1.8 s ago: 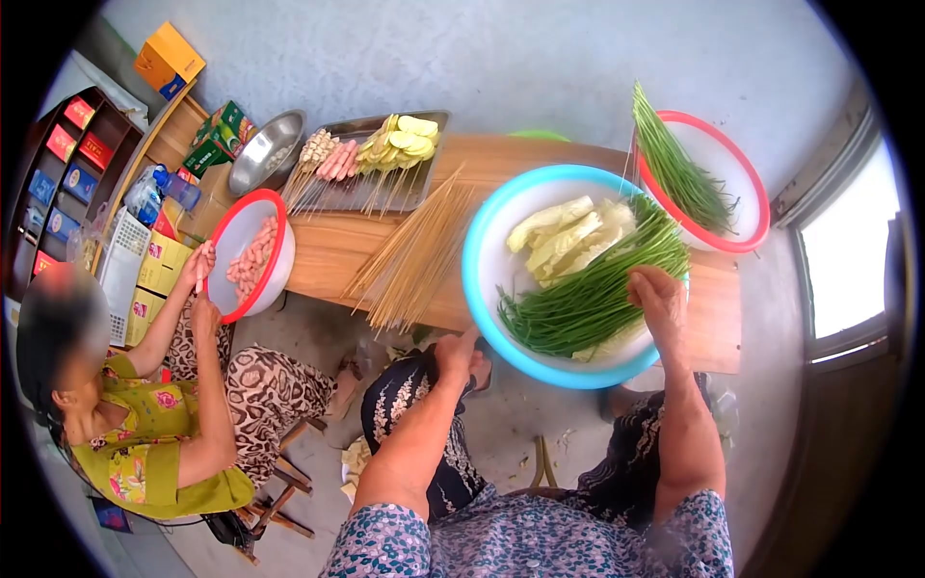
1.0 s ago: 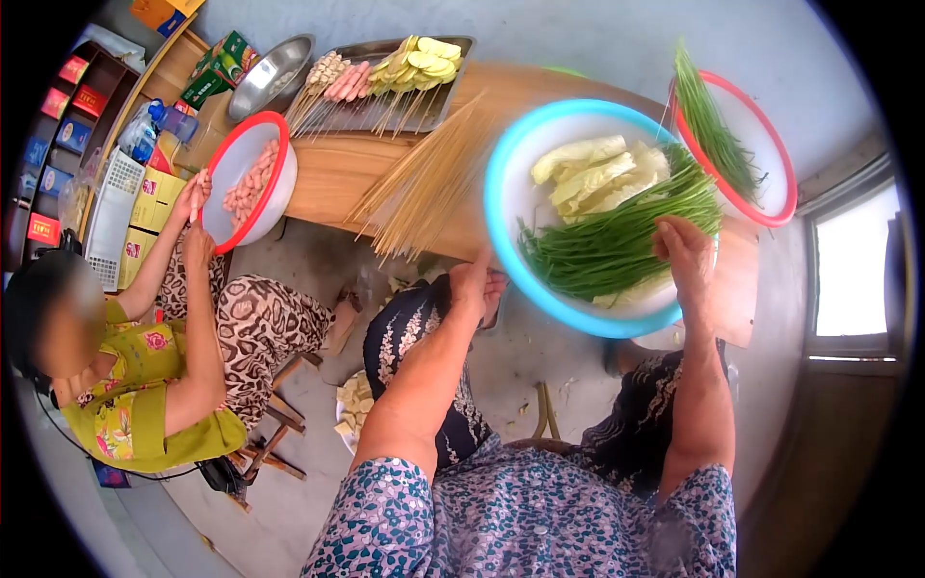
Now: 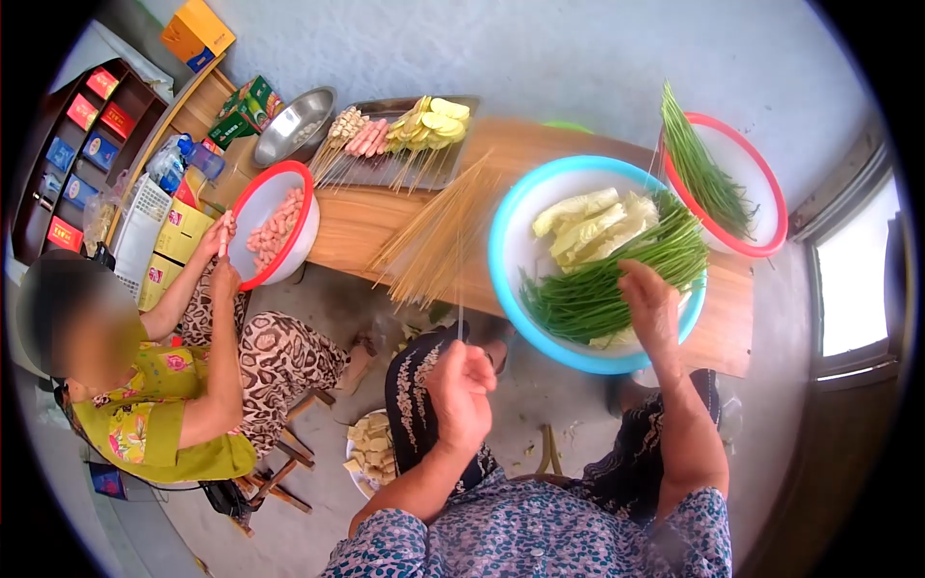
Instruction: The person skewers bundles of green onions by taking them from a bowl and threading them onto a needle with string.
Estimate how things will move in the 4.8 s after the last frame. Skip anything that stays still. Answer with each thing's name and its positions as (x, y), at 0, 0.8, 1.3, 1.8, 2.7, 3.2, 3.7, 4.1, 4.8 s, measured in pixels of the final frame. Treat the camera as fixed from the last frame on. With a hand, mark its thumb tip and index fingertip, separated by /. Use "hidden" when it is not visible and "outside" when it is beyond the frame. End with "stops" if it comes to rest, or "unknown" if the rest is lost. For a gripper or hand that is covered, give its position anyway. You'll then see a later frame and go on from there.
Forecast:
thin metal skewer: (461, 301) (741, 311) (760, 334) (761, 318) (726, 295) (714, 310) (726, 310) (700, 325) (706, 307)
bunch of green onions: hidden hidden hidden (639, 273) (639, 246) (648, 250) (658, 253) (654, 252) (554, 166)
left hand: (456, 346)/(475, 355) (633, 283)/(631, 287) (663, 263)/(664, 239) (666, 268)/(668, 253) (656, 238)/(656, 229) (664, 245)/(666, 239) (674, 255)/(672, 250) (669, 249)/(669, 243) (538, 118)/(534, 100)
right hand: (625, 282)/(624, 265) (735, 267)/(717, 270) (758, 282)/(735, 278) (759, 269)/(736, 267) (723, 242)/(704, 234) (712, 242)/(698, 235) (725, 249)/(710, 241) (695, 243)/(678, 239) (680, 245)/(671, 239)

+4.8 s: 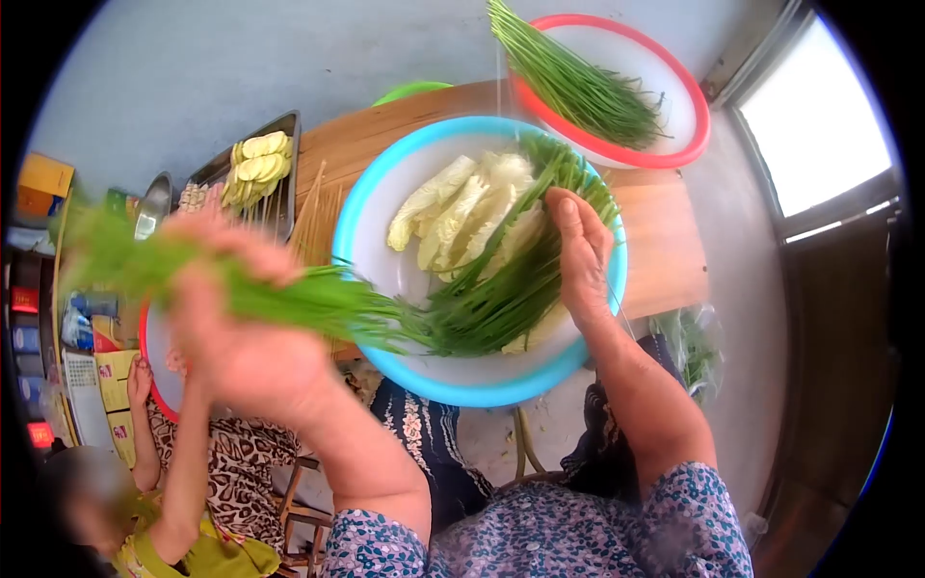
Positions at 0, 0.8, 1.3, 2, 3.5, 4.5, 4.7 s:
thin metal skewer: (627, 290) (626, 271) (631, 263) (620, 279) (628, 239) (624, 249) (624, 248)
bunch of green onions: (253, 289) (454, 269) (464, 273) (465, 280) (468, 270) stops
left hand: (177, 261)/(183, 209) (429, 195)/(439, 197) (445, 197)/(452, 199) (438, 195)/(454, 199) (451, 202)/(452, 195) (461, 206)/(457, 198) (465, 208)/(458, 201)
right hand: (567, 203)/(555, 195) (590, 209)/(555, 239) (559, 205)/(538, 240) (544, 206)/(513, 226) (581, 181)/(544, 202) (557, 191)/(527, 214) unknown

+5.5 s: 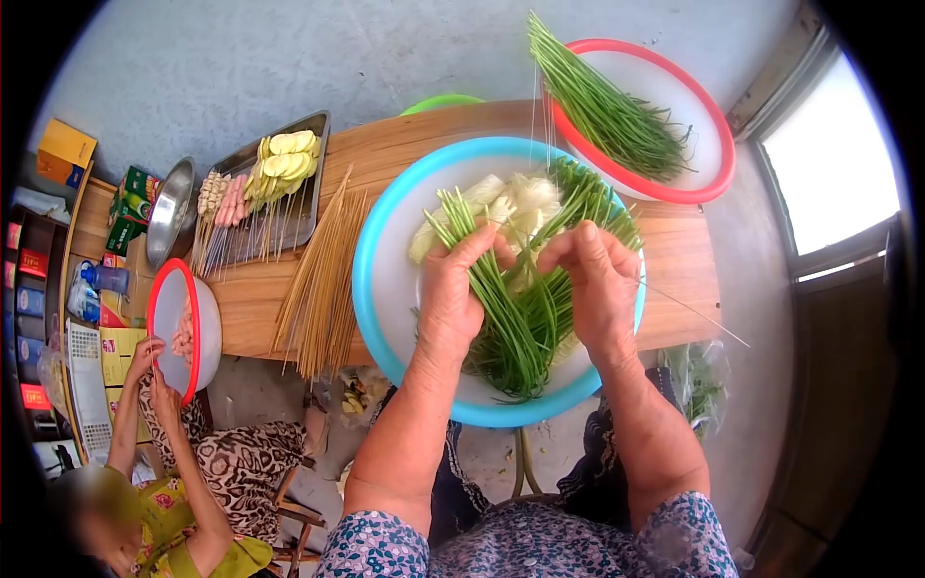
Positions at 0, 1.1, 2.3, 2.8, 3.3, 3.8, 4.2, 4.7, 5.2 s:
left hand: (488, 230)/(490, 221) (513, 241)/(508, 229) (490, 233)/(486, 229) (492, 237)/(484, 229) (510, 245)/(503, 234) (477, 224)/(484, 224) (485, 228)/(489, 226) stops

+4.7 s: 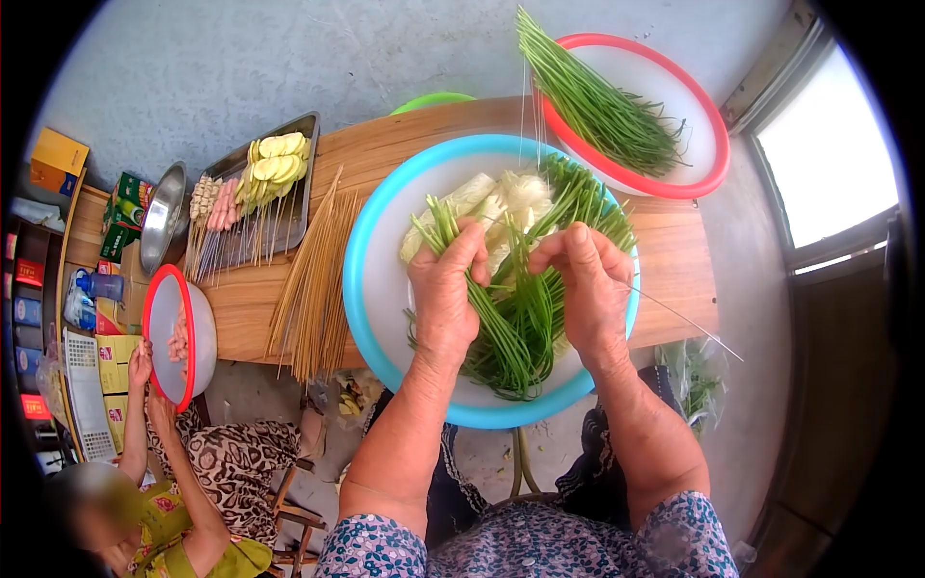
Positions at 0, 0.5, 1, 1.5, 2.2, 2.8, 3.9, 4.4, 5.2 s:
thin metal skewer: (640, 292) (644, 283) (641, 281) (622, 274) (625, 281) (623, 288) (670, 306) (654, 293) (631, 274)
bunch of green onions: (481, 299) (492, 295) (488, 292) (472, 290) (475, 298) (477, 299) (433, 302) (434, 301) (447, 296)
left hand: (476, 230)/(478, 225) (475, 223)/(484, 224) (460, 226)/(472, 219) (458, 224)/(461, 220) (465, 228)/(462, 222) (472, 232)/(468, 224) (406, 217)/(419, 217) (411, 221)/(423, 222) (432, 219)/(437, 215)
right hand: (575, 229)/(545, 250) (596, 221)/(561, 242) (595, 222)/(562, 241) (586, 219)/(553, 241) (567, 219)/(534, 244) (567, 225)/(535, 250) (676, 188)/(666, 213) (651, 192)/(635, 206) (582, 211)/(545, 238)

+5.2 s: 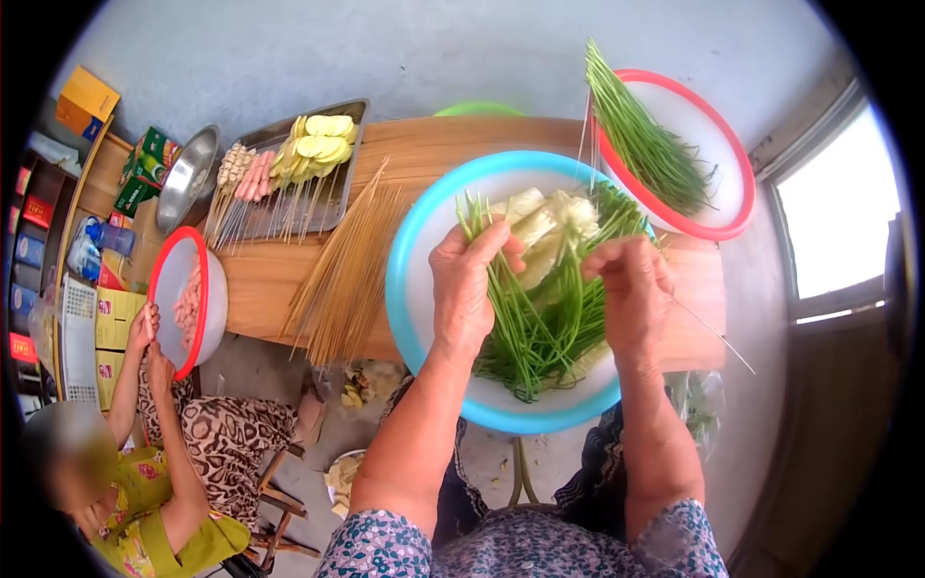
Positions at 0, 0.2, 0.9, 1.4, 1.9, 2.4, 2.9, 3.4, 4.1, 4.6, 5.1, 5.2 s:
bunch of green onions: (507, 299) (514, 303) (519, 301) (520, 300) stops
left hand: (506, 224)/(508, 222) (514, 228)/(515, 223) (522, 234)/(521, 229) (526, 235)/(525, 225) (528, 233)/(531, 221) (526, 233)/(527, 225) (536, 241)/(537, 233) (522, 220)/(533, 220) (528, 232)/(528, 225) (527, 236)/(527, 229) stops
right hand: (643, 239)/(606, 258) (618, 246)/(589, 263) (614, 241)/(584, 259) (616, 238)/(583, 261) (638, 234)/(603, 249) (621, 239)/(588, 264) (619, 240)/(587, 264) (642, 232)/(609, 250) (627, 235)/(593, 256) stops

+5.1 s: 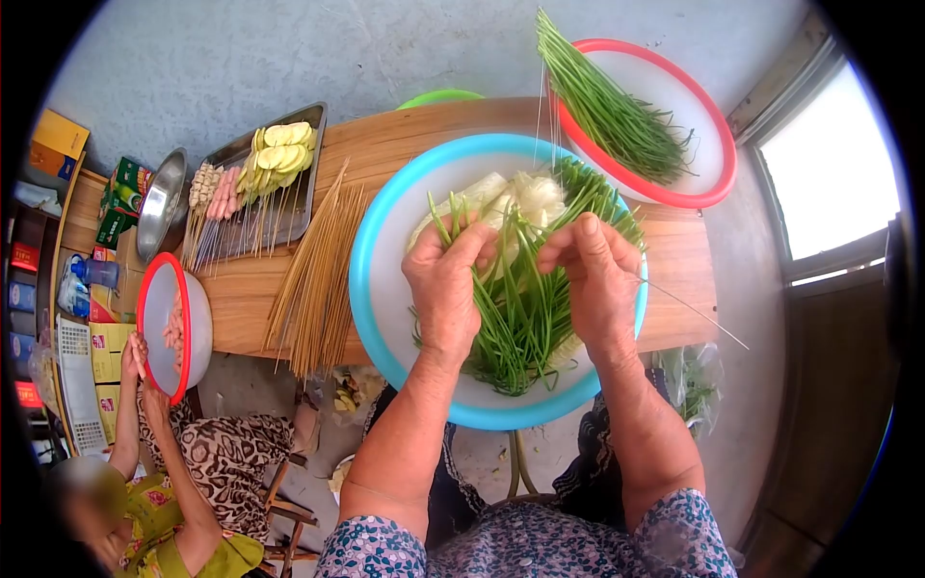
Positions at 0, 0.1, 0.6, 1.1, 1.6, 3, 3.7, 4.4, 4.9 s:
left hand: (485, 228)/(480, 216) (486, 229)/(481, 217) (491, 231)/(490, 221) (483, 220)/(486, 212) (485, 221)/(488, 214) (478, 217)/(489, 217) (491, 217)/(500, 210) (484, 222)/(492, 219) (495, 227)/(503, 217)

